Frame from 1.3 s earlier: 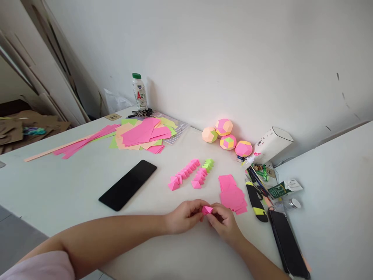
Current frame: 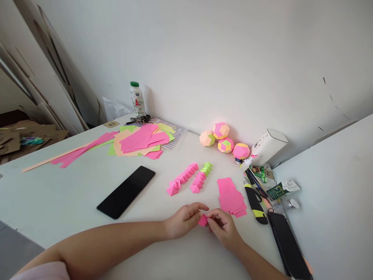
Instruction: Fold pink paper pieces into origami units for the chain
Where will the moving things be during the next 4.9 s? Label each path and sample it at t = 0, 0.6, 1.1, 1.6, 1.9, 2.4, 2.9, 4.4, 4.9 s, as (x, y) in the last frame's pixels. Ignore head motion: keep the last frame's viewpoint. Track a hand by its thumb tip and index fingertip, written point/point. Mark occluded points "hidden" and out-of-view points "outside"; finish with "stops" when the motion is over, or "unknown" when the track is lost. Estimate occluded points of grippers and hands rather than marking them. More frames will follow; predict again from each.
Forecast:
small pink origami unit: (203, 221) (208, 218) (206, 216) (204, 216) (205, 215) (204, 216) (191, 196) (192, 192) (192, 192)
left hand: (204, 212)/(208, 211) (205, 216)/(202, 219) (205, 212)/(199, 217) (205, 214)/(202, 208) (207, 215)/(204, 215) (198, 225)/(205, 217) (203, 264)/(214, 257) unknown
right hand: (208, 218)/(207, 219) (211, 214)/(210, 216) (209, 218)/(206, 217) (210, 215)/(207, 220) (209, 216)/(208, 209) (208, 214)/(208, 219) (198, 198)/(197, 204) (210, 182)/(214, 166) (207, 188)/(207, 174)

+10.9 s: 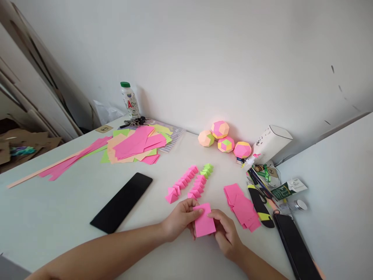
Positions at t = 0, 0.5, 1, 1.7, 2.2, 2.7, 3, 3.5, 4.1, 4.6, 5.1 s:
left hand: (204, 208)/(198, 211) (204, 211)/(205, 226) (207, 216)/(205, 222) (206, 215)/(205, 222) (208, 216)/(205, 223) (208, 217)/(204, 225) (208, 216)/(203, 226) (209, 219)/(204, 227) (209, 219)/(201, 227) (209, 223)/(203, 230) (208, 220)/(204, 229)
right hand: (213, 229)/(208, 219) (208, 219)/(209, 224) (209, 216)/(208, 215) (209, 216)/(209, 223) (209, 215)/(210, 224) (210, 216)/(210, 224) (210, 215)/(210, 224) (210, 215)/(210, 223) (210, 215)/(210, 224) (206, 226)/(207, 230) (211, 225)/(214, 229)

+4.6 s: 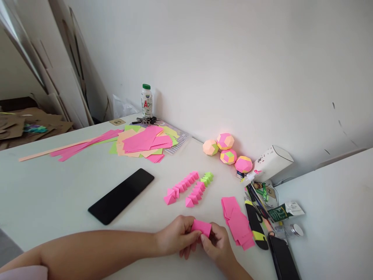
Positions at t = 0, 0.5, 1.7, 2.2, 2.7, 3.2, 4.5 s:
pink paper square: (202, 228) (201, 226) (203, 220) (205, 223) (203, 222) (202, 224) (199, 220)
left hand: (205, 231)/(197, 239) (204, 228)/(198, 237) (199, 208)/(196, 220) (201, 216)/(197, 222) (201, 219)/(199, 223) (202, 221)/(200, 226) (202, 215)/(198, 224)
right hand: (201, 235)/(201, 240) (206, 235)/(208, 239) (203, 226)/(203, 236) (203, 225)/(198, 228) (203, 225)/(198, 229) (204, 227)/(198, 229) (202, 232)/(197, 231)

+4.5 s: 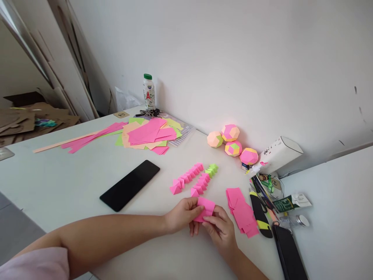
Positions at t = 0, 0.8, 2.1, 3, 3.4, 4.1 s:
pink paper square: (205, 209) (207, 209) (207, 211) (206, 214) stops
left hand: (208, 205)/(204, 213) (210, 214)/(206, 217) (209, 212)/(206, 217) (210, 219)/(203, 222) (207, 224)/(203, 223) (205, 226)/(204, 223)
right hand: (207, 221)/(202, 220) (209, 216)/(207, 219) (209, 214)/(207, 215) (210, 214)/(207, 222) (208, 217)/(208, 226) (210, 223)/(211, 227)

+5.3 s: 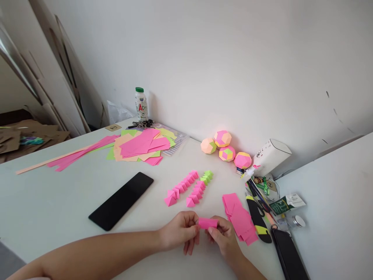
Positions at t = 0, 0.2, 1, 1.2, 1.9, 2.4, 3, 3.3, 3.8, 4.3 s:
pink paper square: (207, 223) (208, 219) (203, 216) (205, 223) (204, 236) (201, 231) (203, 230) (202, 230) (203, 233) (204, 233)
left hand: (204, 227)/(198, 227) (204, 222)/(197, 224) (202, 214)/(192, 214) (203, 217)/(201, 219) (203, 226)/(195, 222) (201, 228)/(208, 219) (203, 229)/(208, 234) (202, 228)/(207, 233) (204, 226)/(207, 233) (205, 226)/(202, 241)
right hand: (209, 226)/(207, 232) (210, 224)/(207, 230) (212, 227)/(210, 229) (209, 225)/(205, 219) (206, 233)/(207, 242) (204, 227)/(202, 235) (205, 225)/(207, 229) (205, 224)/(205, 229) (206, 224)/(204, 227) (209, 222)/(206, 230)

